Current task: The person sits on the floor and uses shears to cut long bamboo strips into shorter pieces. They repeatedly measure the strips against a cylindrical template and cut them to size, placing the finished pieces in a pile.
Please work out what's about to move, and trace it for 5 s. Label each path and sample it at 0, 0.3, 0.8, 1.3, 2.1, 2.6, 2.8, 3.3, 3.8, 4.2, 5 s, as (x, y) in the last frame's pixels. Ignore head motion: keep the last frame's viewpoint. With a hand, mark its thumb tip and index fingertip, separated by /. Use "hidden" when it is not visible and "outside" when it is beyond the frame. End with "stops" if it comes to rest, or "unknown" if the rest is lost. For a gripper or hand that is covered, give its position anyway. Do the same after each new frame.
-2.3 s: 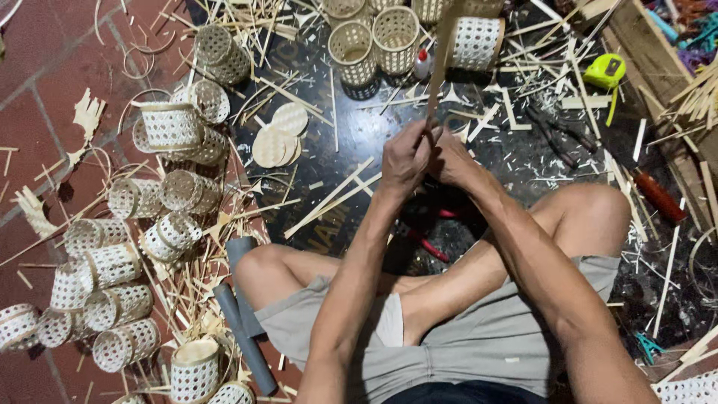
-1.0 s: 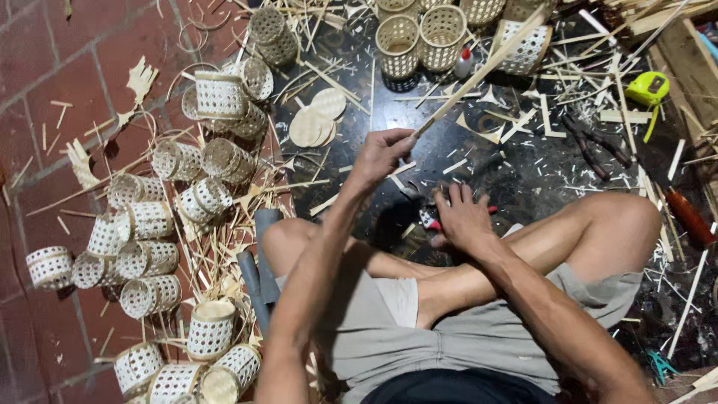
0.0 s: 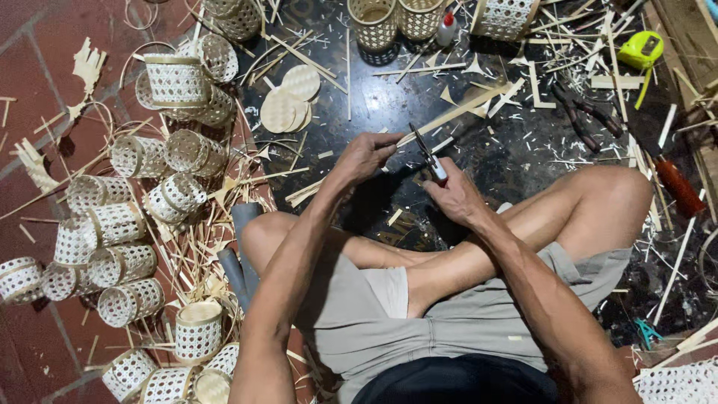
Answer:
red-handled shears: (432, 160) (441, 168) (456, 190) stops
pale bamboo strips: (454, 112) (490, 119) stops
long yellow bamboo strips: hidden hidden hidden hidden hidden outside outside (519, 87) (502, 21) (364, 26) (397, 86)
thin dark measuring stick: hidden hidden (383, 130) (361, 149) (339, 124) (344, 161) (350, 158) (431, 130) hidden hidden hidden
left hand: (396, 148)/(404, 137) (386, 138)/(388, 133) (365, 134)/(366, 127) (380, 163)/(356, 132) (344, 132)/(348, 122) (338, 131)/(349, 129) (343, 127)/(355, 125) (439, 137)/(447, 129) (447, 139)/(454, 125) (395, 113)/(400, 97) (379, 165)/(374, 153)
right hand: (428, 183)/(432, 166) (446, 182)/(457, 147) (435, 150)/(461, 134) (600, 18)/(584, 24) outside outside outside (371, 245)/(368, 245) (404, 229)/(395, 223) (415, 195)/(418, 186) (381, 190)/(377, 179)

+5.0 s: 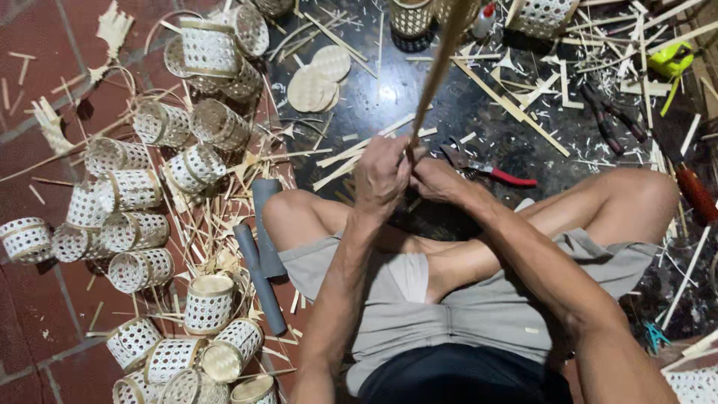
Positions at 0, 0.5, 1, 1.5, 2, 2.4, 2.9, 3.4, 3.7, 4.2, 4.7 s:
red-handled shears: (482, 168) (482, 168) (482, 168) (482, 168) (482, 168) (482, 168) (482, 168) (460, 182) (478, 152) (475, 154) (473, 148)
long yellow bamboo strips: (436, 73) (427, 70) (427, 48) (399, 112) (402, 72) (434, 50) (426, 30) (406, 44) (487, 63) (549, 93) (545, 72)
left hand: (415, 148)/(412, 136) (410, 149)/(412, 132) (416, 131)/(414, 121) (400, 77)/(406, 74) (414, 111)/(408, 97) (417, 137)/(418, 117) (409, 101)/(416, 97) (359, 119)/(365, 105) (392, 135)/(398, 118) (424, 150)/(433, 134) (413, 136)/(420, 125)
right hand: (405, 179)/(401, 168) (401, 172)/(399, 167) (399, 173)/(401, 174) (404, 168)/(394, 172) (404, 165)/(404, 164) (402, 164)/(397, 167) (365, 199)/(364, 201) (464, 198)/(476, 159) (469, 175)/(471, 155) (465, 182)/(468, 146) (459, 164)/(467, 153)

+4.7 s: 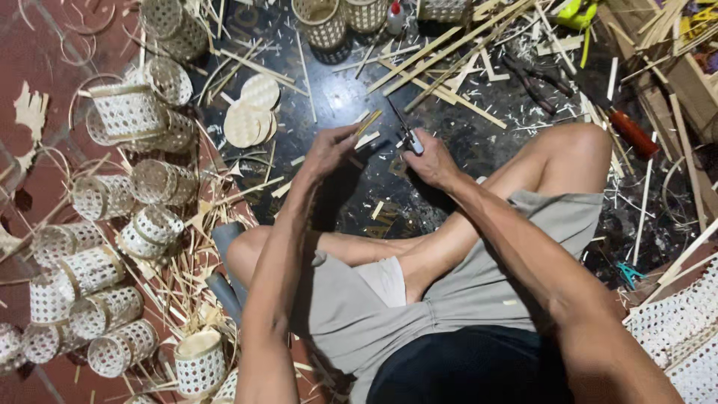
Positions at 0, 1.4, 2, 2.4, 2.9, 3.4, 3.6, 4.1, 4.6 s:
red-handled shears: (411, 137) (438, 156) stops
long yellow bamboo strips: (460, 47) outside (412, 58) (357, 70) (362, 76) (357, 80) (358, 90) (349, 84) (293, 77)
thin dark measuring stick: hidden (368, 97) (368, 100) (368, 103) (368, 106) (374, 116) (365, 119) (339, 153) (373, 197)
left hand: (357, 138)/(361, 125) (436, 56)/(428, 62) (402, 83)/(408, 86) (366, 104)/(371, 107) (373, 124)/(375, 117) (375, 131)/(377, 126) (370, 134)/(372, 127) (316, 127)/(340, 118) (327, 132)/(344, 115)
right hand: (408, 153)/(413, 140) (442, 52)/(442, 59) (408, 123)/(403, 116) (388, 130)/(385, 124) (385, 137)/(376, 127) (390, 137)/(377, 141) (391, 139)/(377, 145) (374, 137)/(362, 141) (350, 160)/(345, 152)

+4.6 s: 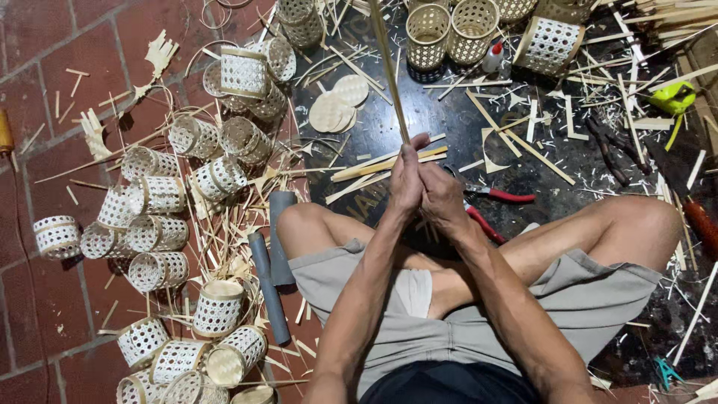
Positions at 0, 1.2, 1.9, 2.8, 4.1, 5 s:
red-handled shears: (485, 204) (485, 204) (485, 204) (485, 204) (463, 191) (442, 171)
long yellow bamboo strips: (394, 90) (429, 116) (369, 105) (403, 127) (470, 81) (466, 128)
left hand: (406, 146)/(424, 137) (392, 162)/(390, 153) (389, 160)/(385, 151) (411, 170)/(405, 159) (414, 129)/(416, 130) (410, 157)/(413, 152)
right hand: (418, 178)/(415, 170) (405, 188)/(403, 181) (408, 208)/(405, 203) (405, 189)/(408, 185) (470, 211)/(479, 191) (437, 190)/(444, 166)

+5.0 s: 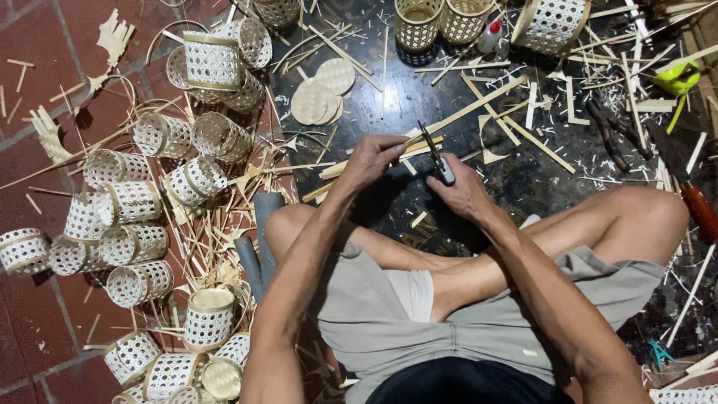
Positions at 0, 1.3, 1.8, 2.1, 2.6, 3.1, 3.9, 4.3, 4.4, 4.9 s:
red-handled shears: (440, 165) (514, 193) stops
long yellow bamboo strips: (462, 113) (428, 166) hidden hidden hidden hidden hidden hidden hidden hidden
thin dark measuring stick: hidden (388, 191) (403, 226) (480, 240) outside outside hidden hidden hidden hidden
bundle of cut bamboo strips: (365, 165) (365, 165) (365, 165) (365, 165) (362, 180) (354, 186) (503, 144) (583, 107) (600, 112) (641, 128)
wide grey plastic pipe: (267, 230) (267, 230) (267, 230) (267, 230) (267, 230) (267, 230) (267, 230) (267, 230) (267, 230) (265, 252)
left hand: (403, 147)/(406, 140) (364, 131)/(369, 132) (329, 140)/(328, 137) (420, 162)/(423, 158) (345, 194)/(341, 178) (334, 191)/(333, 180) (472, 136)/(467, 131) (545, 132)/(541, 119) (491, 152)/(487, 135) (283, 297)/(254, 281)
right hand: (432, 180)/(439, 155) (429, 160)/(425, 165) (403, 204)/(400, 209) (500, 280)/(495, 272) outside outside (528, 202)/(542, 175) (587, 162)/(585, 151) (615, 158)/(617, 150) (648, 180)/(655, 175)

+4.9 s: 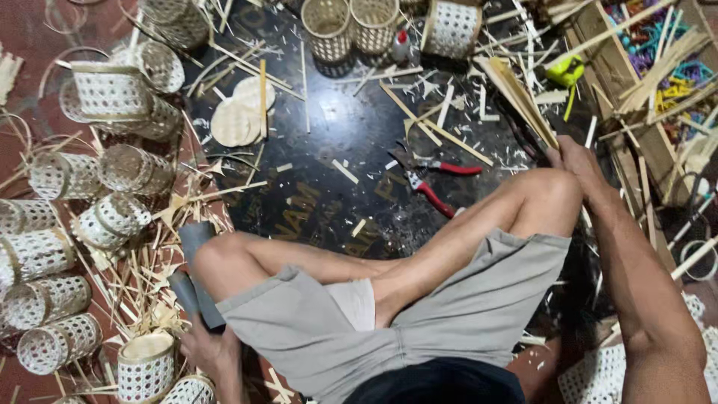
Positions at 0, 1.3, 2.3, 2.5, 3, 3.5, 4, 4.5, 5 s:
bundle of cut bamboo strips: (525, 107) (518, 87) (523, 113) stops
wide grey plastic pipe: (202, 275) (187, 261) (330, 221) (353, 216) (388, 190) (385, 211) (375, 213) (373, 215) (379, 219)
single flat bamboo strip: hidden hidden (609, 121) (640, 142) (503, 216) (503, 267) (489, 271) (487, 265) (489, 245)
left hand: (231, 319)/(196, 308) (216, 272)/(177, 268) (309, 232)/(341, 225) (341, 231)/(349, 205) (377, 214)/(382, 182) (371, 225)/(386, 204) (359, 238)/(376, 203) (359, 238)/(376, 207) (361, 237)/(384, 216)
right hand: (547, 152)/(552, 147) (534, 116)/(550, 115) (605, 138)/(608, 140) (637, 120)/(627, 129) (512, 210)/(494, 201) (537, 276)/(518, 257) (521, 283)/(509, 269) (517, 267)/(512, 257) (538, 248)/(519, 245)

